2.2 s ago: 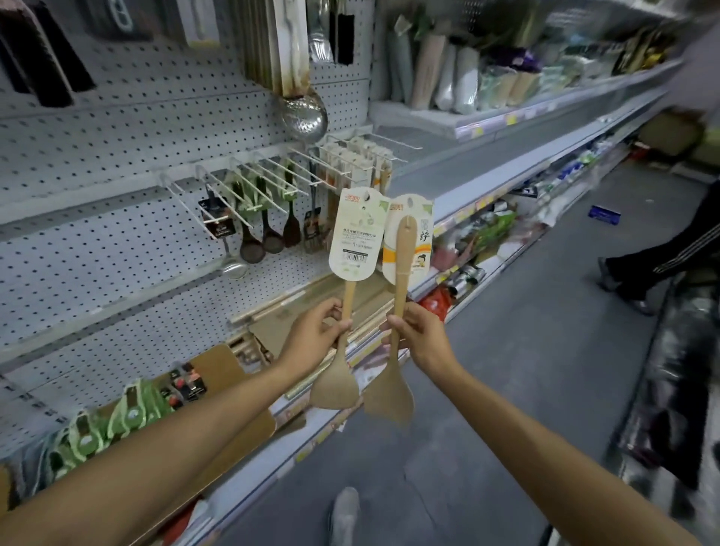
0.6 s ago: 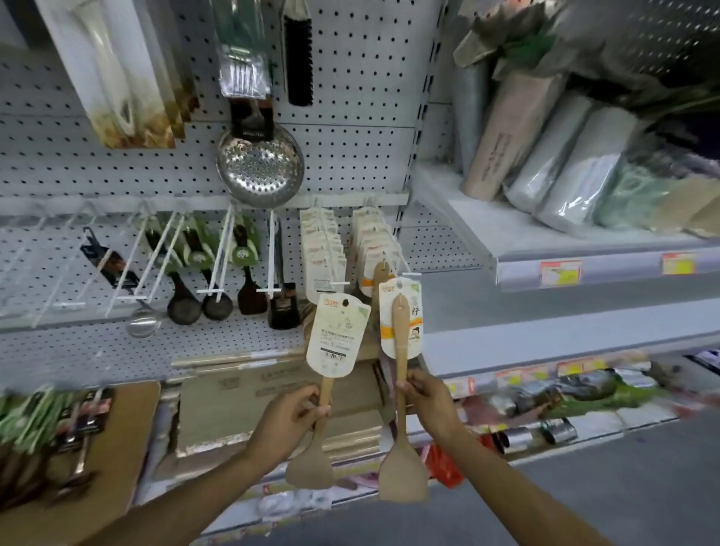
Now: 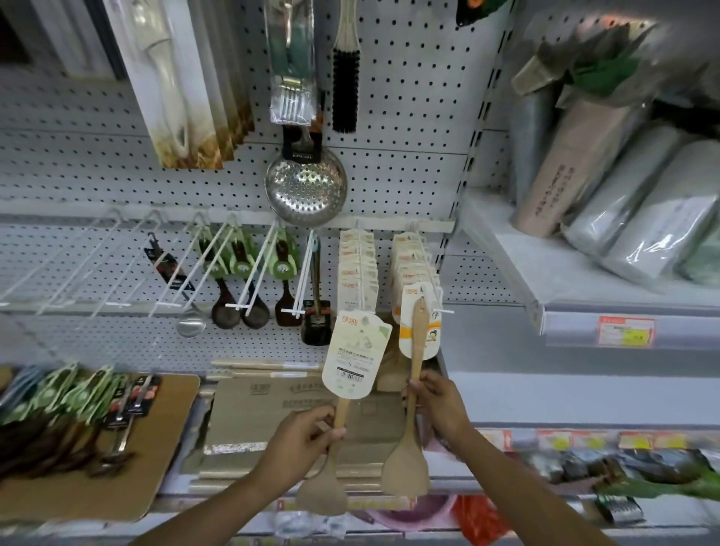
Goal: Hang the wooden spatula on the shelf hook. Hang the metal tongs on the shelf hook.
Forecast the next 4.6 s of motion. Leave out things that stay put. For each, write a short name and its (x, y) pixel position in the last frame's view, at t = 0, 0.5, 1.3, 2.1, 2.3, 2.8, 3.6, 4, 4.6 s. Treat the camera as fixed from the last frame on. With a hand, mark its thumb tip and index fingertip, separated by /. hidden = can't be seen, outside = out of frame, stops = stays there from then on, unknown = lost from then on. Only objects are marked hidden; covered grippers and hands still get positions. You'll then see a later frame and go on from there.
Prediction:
light wooden spatula with orange-striped card: (414, 381) (406, 345) (406, 345) (406, 345) (406, 345) (406, 345) (406, 345) hidden hidden
light wooden spatula with white barcode card: (342, 410) (346, 406) (346, 416) (352, 404) (353, 396) (355, 346) stops
left hand: (343, 430)/(344, 431) (349, 422)/(348, 424) (337, 460)/(336, 458) (347, 448)/(347, 444) (346, 437)/(345, 436) (298, 410)/(305, 384) (31, 453)/(35, 405) outside outside
right hand: (408, 382)/(411, 392) (381, 408)/(381, 373) (349, 396)/(347, 381) (352, 371)/(351, 356) (351, 361)/(349, 347) (357, 373)/(360, 360) (85, 436)/(83, 397) outside outside

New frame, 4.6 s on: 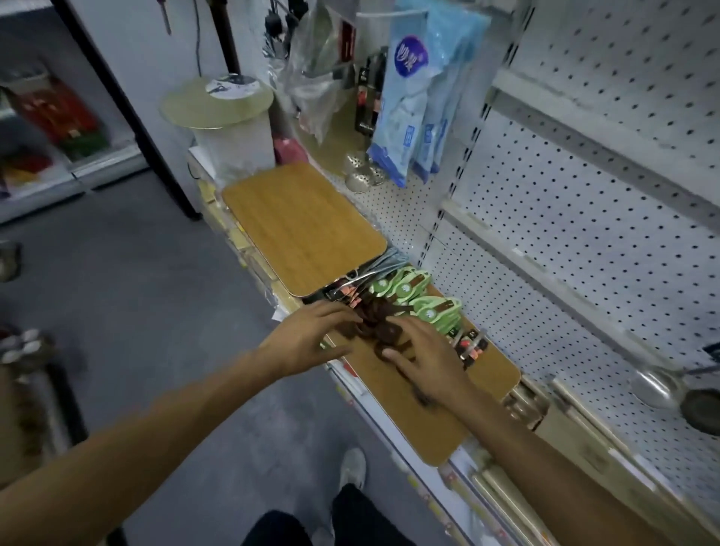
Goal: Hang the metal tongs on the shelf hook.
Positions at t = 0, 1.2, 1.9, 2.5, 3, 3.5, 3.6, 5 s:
metal spatula with blue-tipped handle: hidden (361, 274) (375, 283) (424, 272) (508, 347) outside outside outside
metal spatula with blue-tipped handle: hidden (361, 282) (374, 285) (401, 268) (432, 315) (567, 541) outside outside
left hand: (355, 349)/(360, 319) (359, 284)/(363, 278) (370, 288)/(378, 285) (404, 271)/(401, 276) (452, 322)/(429, 328) outside/(562, 533) outside outside
right hand: (383, 349)/(389, 318) (367, 283)/(364, 281) (388, 289)/(383, 297) (429, 264)/(426, 277) (489, 325)/(490, 344) outside outside outside

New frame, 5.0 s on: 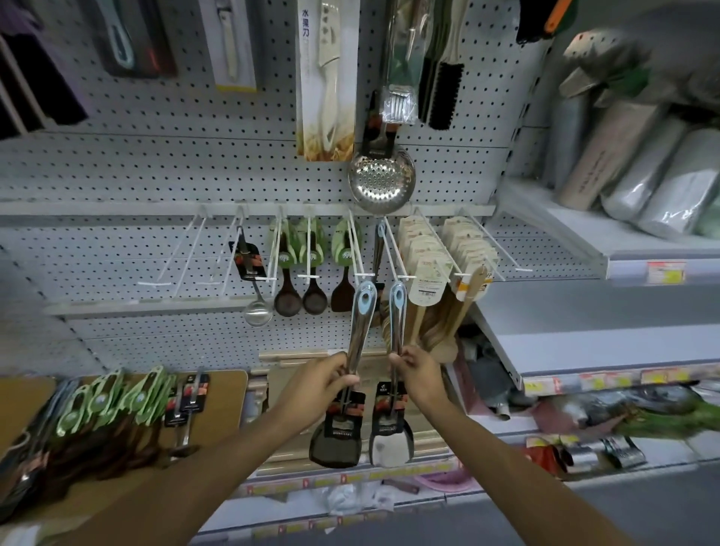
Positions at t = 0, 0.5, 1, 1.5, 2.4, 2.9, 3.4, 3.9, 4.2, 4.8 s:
metal spatula with blue-tipped handle: (395, 377) (392, 337) (395, 314) (383, 275) (383, 273) (383, 273) hidden hidden hidden hidden
metal spatula with blue-tipped handle: (351, 374) (355, 363) (368, 366) (371, 374) (388, 372) (389, 359) (384, 328) (379, 310) (379, 290) (379, 290)
left hand: (362, 376)/(352, 382) (362, 362)/(353, 364) (380, 361)/(372, 365) (383, 364)/(376, 367) (398, 367)/(397, 366) (391, 368)/(390, 373) (384, 338)/(387, 340) (386, 330)/(377, 305) (351, 328)/(351, 306) (243, 366)/(231, 335)
right hand: (390, 356)/(397, 370) (389, 337)/(396, 348) (386, 309)/(387, 322) (373, 292)/(375, 288) (393, 320)/(391, 327) (391, 303)/(388, 315) (387, 286)/(384, 287) (382, 292)/(388, 285) (378, 314)/(375, 303) (268, 351)/(255, 330)

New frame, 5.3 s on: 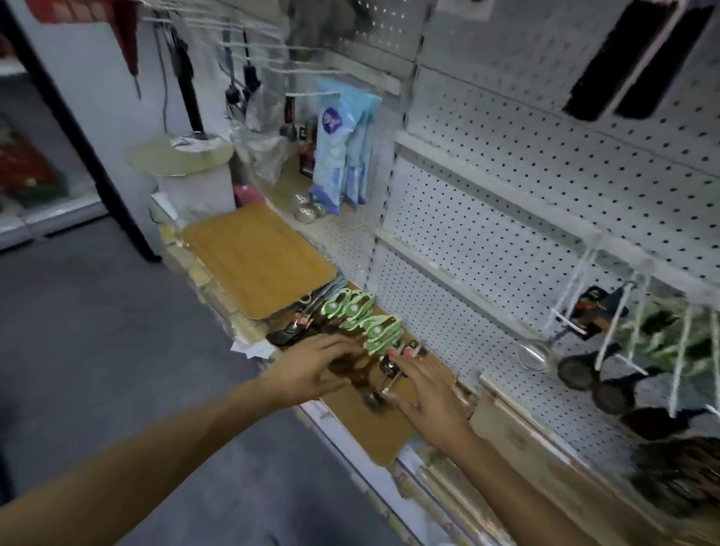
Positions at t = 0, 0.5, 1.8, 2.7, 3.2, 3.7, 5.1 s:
metal spatula with blue-tipped handle: hidden hidden (329, 302) (458, 404) outside outside outside
metal spatula with blue-tipped handle: hidden hidden (319, 306) (421, 385) (612, 520) outside outside
left hand: (352, 380)/(360, 348) (289, 321)/(295, 309) (314, 308)/(315, 303) (430, 404)/(426, 395) outside/(620, 543) outside outside
right hand: (385, 391)/(390, 356) (319, 321)/(326, 309) (321, 304)/(317, 309) (445, 392)/(437, 408) outside outside outside

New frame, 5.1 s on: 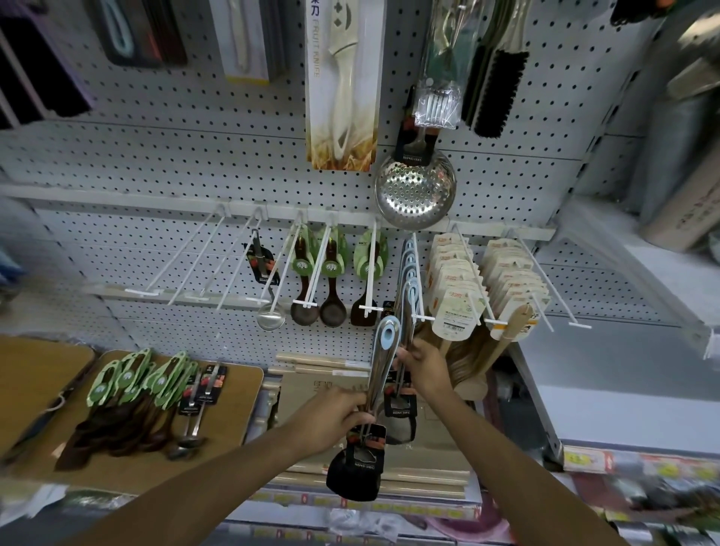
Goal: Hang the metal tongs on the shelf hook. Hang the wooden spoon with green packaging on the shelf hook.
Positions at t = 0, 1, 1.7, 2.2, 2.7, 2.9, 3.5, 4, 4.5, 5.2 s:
metal spatula with blue-tipped handle: (405, 358) (405, 320) hidden hidden hidden hidden hidden hidden hidden hidden
metal spatula with blue-tipped handle: (372, 405) (398, 396) (399, 375) (402, 346) (402, 346) (402, 346) hidden hidden hidden hidden
dark wooden spatula with green packaging: hidden hidden hidden hidden hidden hidden hidden (69, 395) (92, 395) (66, 375)
dark wooden spatula with green packaging: hidden hidden hidden hidden hidden hidden (81, 407) (81, 407) (82, 407) (45, 384)
left hand: (375, 416)/(368, 416) (401, 402)/(400, 402) (401, 379)/(400, 380) (341, 376)/(347, 350) (209, 395)/(216, 362) (118, 425)/(131, 385) outside (41, 422)/(45, 416) (85, 409)/(86, 408) (43, 395)/(46, 386)
right hand: (395, 349)/(396, 351) (401, 359)/(398, 354) (400, 335)/(399, 335) (375, 374)/(372, 355) (246, 386)/(244, 359) (154, 409)/(161, 373) outside/(2, 422) (64, 399)/(68, 402) (87, 404)/(80, 403) (57, 388)/(53, 385)

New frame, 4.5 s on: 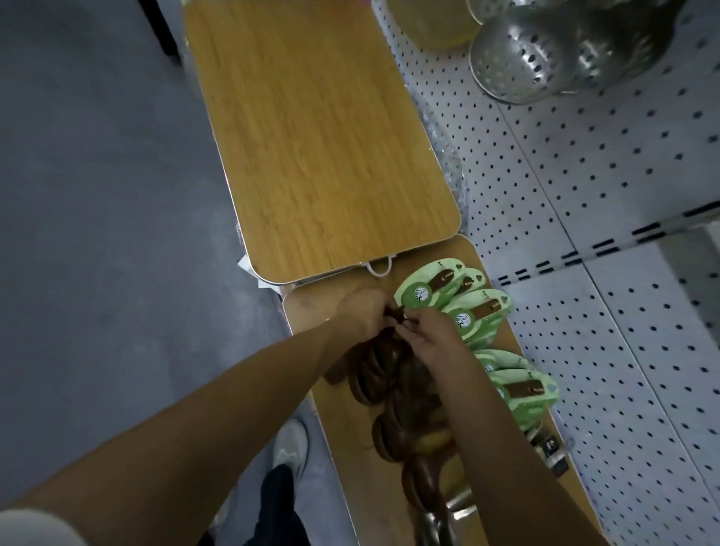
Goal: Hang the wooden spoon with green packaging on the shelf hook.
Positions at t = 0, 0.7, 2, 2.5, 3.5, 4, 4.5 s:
dark wooden spatula with green packaging: (422, 319) (466, 324) hidden hidden hidden hidden hidden
dark wooden spatula with green packaging: (396, 314) (439, 319) hidden hidden hidden hidden hidden
left hand: (397, 320)/(394, 311) (417, 326)/(432, 314) unknown
right hand: (404, 319)/(403, 313) (437, 329)/(434, 312) unknown

